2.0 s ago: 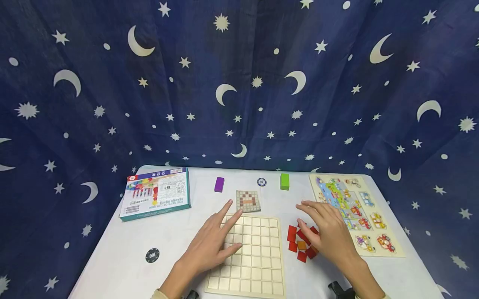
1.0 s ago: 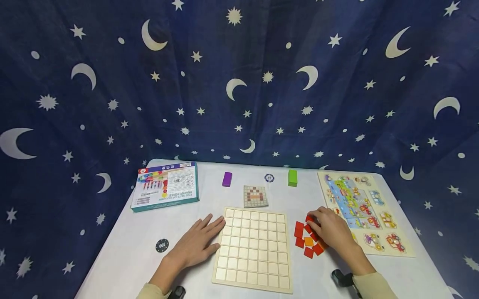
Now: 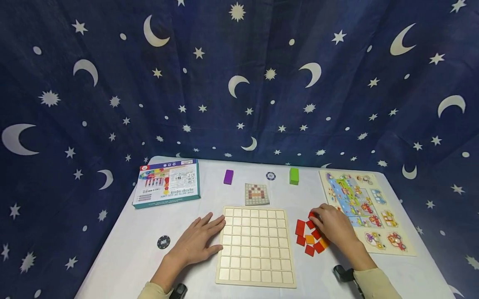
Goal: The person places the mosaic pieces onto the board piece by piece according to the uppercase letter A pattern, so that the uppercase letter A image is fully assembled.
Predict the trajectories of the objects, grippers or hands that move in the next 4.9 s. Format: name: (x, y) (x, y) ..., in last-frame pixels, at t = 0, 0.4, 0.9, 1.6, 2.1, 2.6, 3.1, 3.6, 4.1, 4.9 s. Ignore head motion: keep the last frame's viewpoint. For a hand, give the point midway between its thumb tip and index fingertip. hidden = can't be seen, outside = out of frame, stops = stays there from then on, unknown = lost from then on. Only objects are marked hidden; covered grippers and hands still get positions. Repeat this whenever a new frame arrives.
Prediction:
red square mosaic tile: (312, 215) (313, 215) (313, 216) (282, 208) (262, 209) (256, 211) stops
right hand: (314, 219) (316, 218) (316, 220) (284, 211) (263, 212) (257, 214) (256, 214) (256, 214) (259, 213) (309, 223)

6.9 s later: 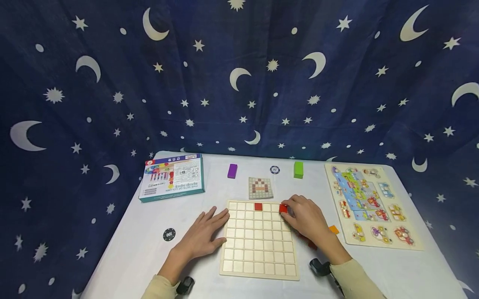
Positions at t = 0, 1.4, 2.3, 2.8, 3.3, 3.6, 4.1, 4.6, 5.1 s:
red square mosaic tile: (284, 208) (267, 215) stops
red square mosaic tile: (313, 218) (313, 218) (313, 218) (315, 215) (318, 213) (316, 212) (297, 214) (278, 223) (277, 224)
right hand: (285, 211) (270, 217) (315, 219) (319, 217) (321, 217) (319, 215) (300, 216) (280, 225) (277, 227)

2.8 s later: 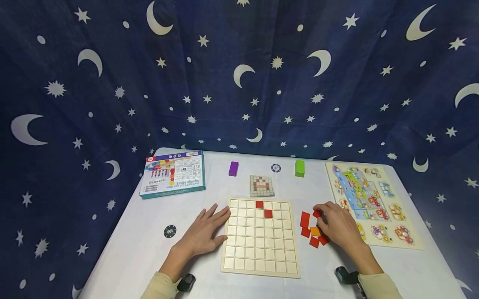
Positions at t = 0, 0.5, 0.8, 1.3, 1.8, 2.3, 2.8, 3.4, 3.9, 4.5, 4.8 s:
red square mosaic tile: (317, 213) (319, 212) (317, 211) (299, 213) (279, 221) stops
right hand: (320, 215) (322, 215) (320, 214) (301, 215) (281, 223) (279, 225) (289, 222) (310, 218) stops

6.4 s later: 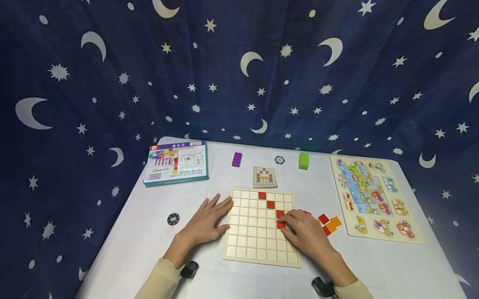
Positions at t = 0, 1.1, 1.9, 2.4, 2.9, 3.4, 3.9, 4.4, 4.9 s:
red square mosaic tile: (323, 219) hidden (324, 216) (325, 215) (322, 216) (293, 225) (283, 232) stops
right hand: (282, 227) (309, 216) (328, 218) (328, 218) (325, 218) (296, 227) (285, 234) stops

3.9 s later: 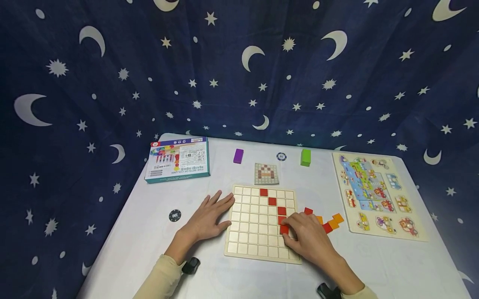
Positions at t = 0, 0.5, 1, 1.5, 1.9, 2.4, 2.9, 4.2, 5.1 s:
red square mosaic tile: (308, 211) (308, 211) (308, 211) (308, 211) (309, 211) (310, 211) (311, 209) (257, 197) (255, 200)
right hand: (286, 231) (286, 232) (284, 233) (285, 231) (301, 216) (310, 211) (312, 211) (258, 198) (259, 200)

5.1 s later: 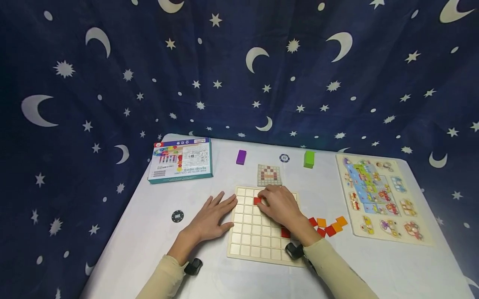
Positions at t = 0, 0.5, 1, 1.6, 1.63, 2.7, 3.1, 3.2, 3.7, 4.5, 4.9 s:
red square mosaic tile: (313, 222) (312, 222) (312, 222) (312, 219) (312, 219) (256, 205) (249, 209) stops
right hand: (262, 201) (287, 210) (310, 222) (314, 222) (315, 222) (257, 207) (249, 210) (249, 210) (251, 211) (308, 224) (323, 236)

